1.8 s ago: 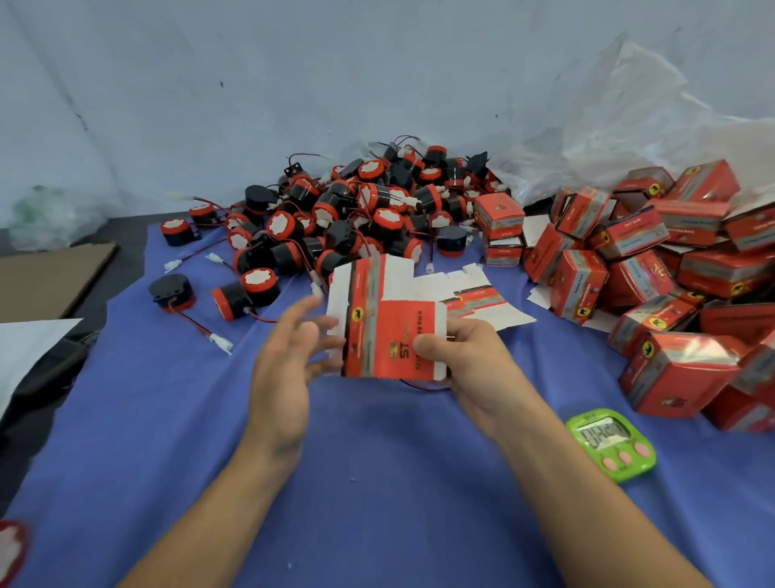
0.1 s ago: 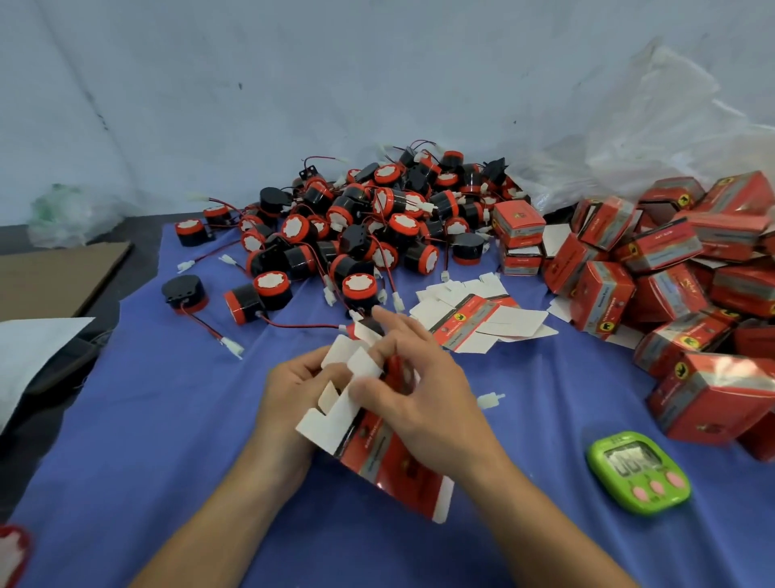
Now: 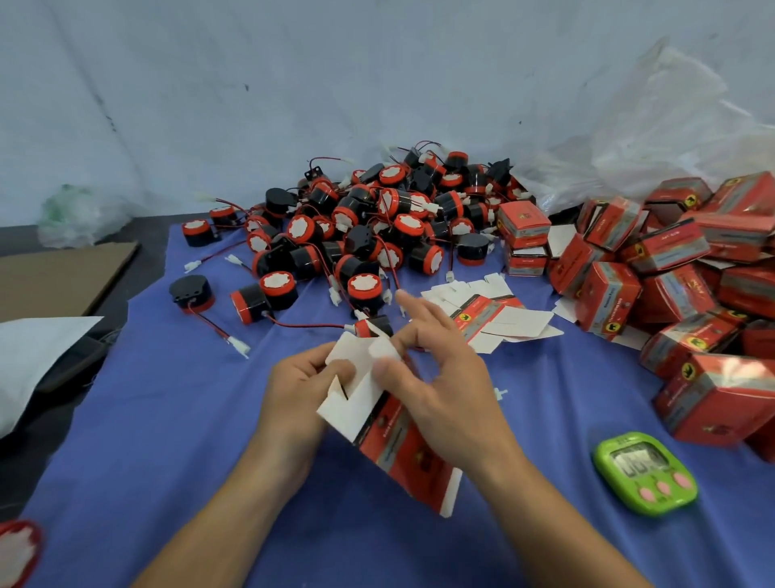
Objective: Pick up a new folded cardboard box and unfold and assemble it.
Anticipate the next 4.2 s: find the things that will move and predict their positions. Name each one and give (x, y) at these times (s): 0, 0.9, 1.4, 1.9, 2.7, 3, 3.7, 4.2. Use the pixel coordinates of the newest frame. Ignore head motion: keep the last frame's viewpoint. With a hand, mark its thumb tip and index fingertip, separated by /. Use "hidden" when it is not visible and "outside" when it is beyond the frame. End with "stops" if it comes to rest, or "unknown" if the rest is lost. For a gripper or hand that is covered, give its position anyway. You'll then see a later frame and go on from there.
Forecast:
red and white cardboard box: (387, 424) (380, 428) (409, 421) (405, 399) (383, 343) (378, 341) (360, 366) (350, 362)
left hand: (356, 360)/(371, 351) (326, 352)/(348, 332) (363, 351)/(370, 360) (374, 359)/(365, 322) (369, 358)/(381, 362) (351, 347)/(362, 356) (358, 372)/(374, 341) (321, 346)/(335, 344)
right hand: (377, 362)/(389, 365) (384, 357)/(393, 383) (424, 327)/(421, 346) (430, 328)/(415, 319) (406, 355)/(404, 357) (406, 340)/(393, 347) (398, 359)/(409, 383) (369, 366)/(373, 289)

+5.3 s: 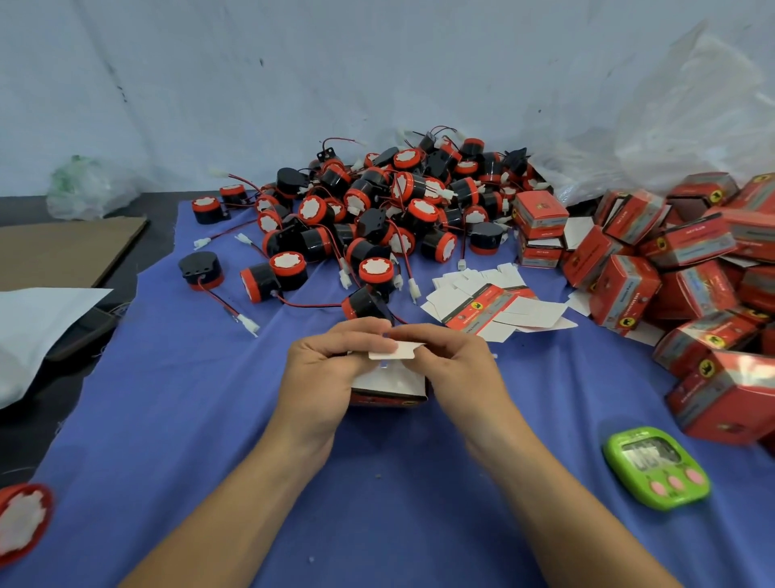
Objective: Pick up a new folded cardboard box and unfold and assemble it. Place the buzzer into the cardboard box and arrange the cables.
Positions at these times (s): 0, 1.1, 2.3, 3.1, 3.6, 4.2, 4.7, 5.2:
red and white cardboard box: (389, 378) (382, 392) (366, 365) (315, 349) (367, 379) (374, 367) stops
red and black buzzer with cable: (366, 306) (366, 306) (366, 306) (370, 301) (354, 341) (370, 386) (370, 378) (367, 373)
left hand: (380, 353)/(398, 345) (358, 341)/(380, 317) (342, 352)/(354, 331) (268, 321)/(278, 333) (340, 323)/(345, 320) (371, 359)/(380, 322) (376, 366)/(373, 317) (374, 364)/(371, 323)
right hand: (407, 355)/(381, 341) (393, 372)/(373, 342) (406, 360)/(393, 356) (397, 313)/(386, 302) (395, 316)/(371, 323) (414, 364)/(405, 371) (469, 329)/(437, 319) (405, 364)/(385, 370)

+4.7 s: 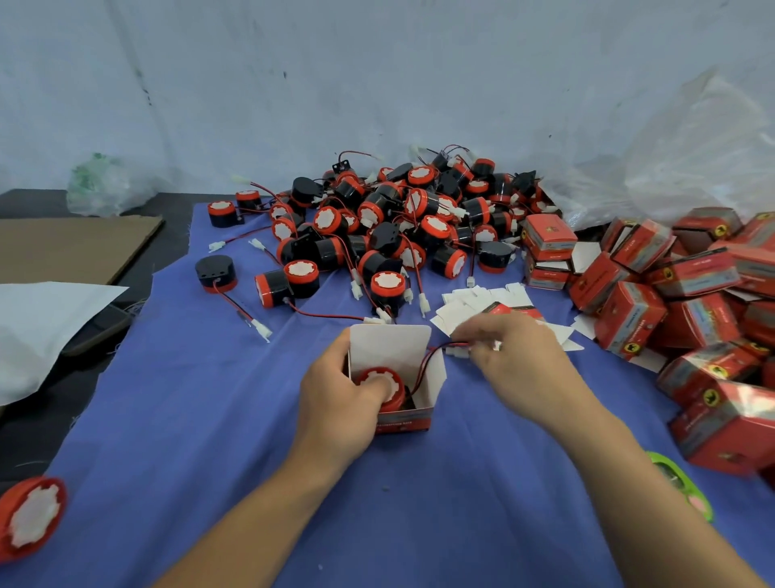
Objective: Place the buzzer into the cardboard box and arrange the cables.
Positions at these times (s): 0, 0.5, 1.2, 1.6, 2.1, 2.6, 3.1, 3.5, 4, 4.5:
red and white cardboard box: (395, 383) (392, 378) (390, 379) (390, 378) (390, 377) (396, 381) (395, 387) (409, 387) (406, 409) (406, 415)
red and black buzzer with cable: (383, 389) (381, 384) (381, 387) (384, 385) (384, 384) (385, 384) (382, 383) (399, 394) (397, 409) hidden
left hand: (389, 378)/(388, 330) (386, 376)/(387, 336) (386, 375)/(387, 341) (390, 376)/(393, 335) (386, 375)/(389, 332) (393, 374)/(392, 334) (349, 351)/(382, 339) (386, 363)/(402, 337) (386, 383)/(408, 362) (394, 441)/(414, 390)
right hand: (480, 346)/(449, 335) (418, 378)/(399, 382) (432, 386)/(436, 403) (420, 366)/(406, 362) (427, 376)/(412, 388) (423, 362)/(408, 342) (407, 388)/(401, 358) (428, 346)/(419, 370) (418, 375)/(407, 361) (421, 449)/(404, 388)

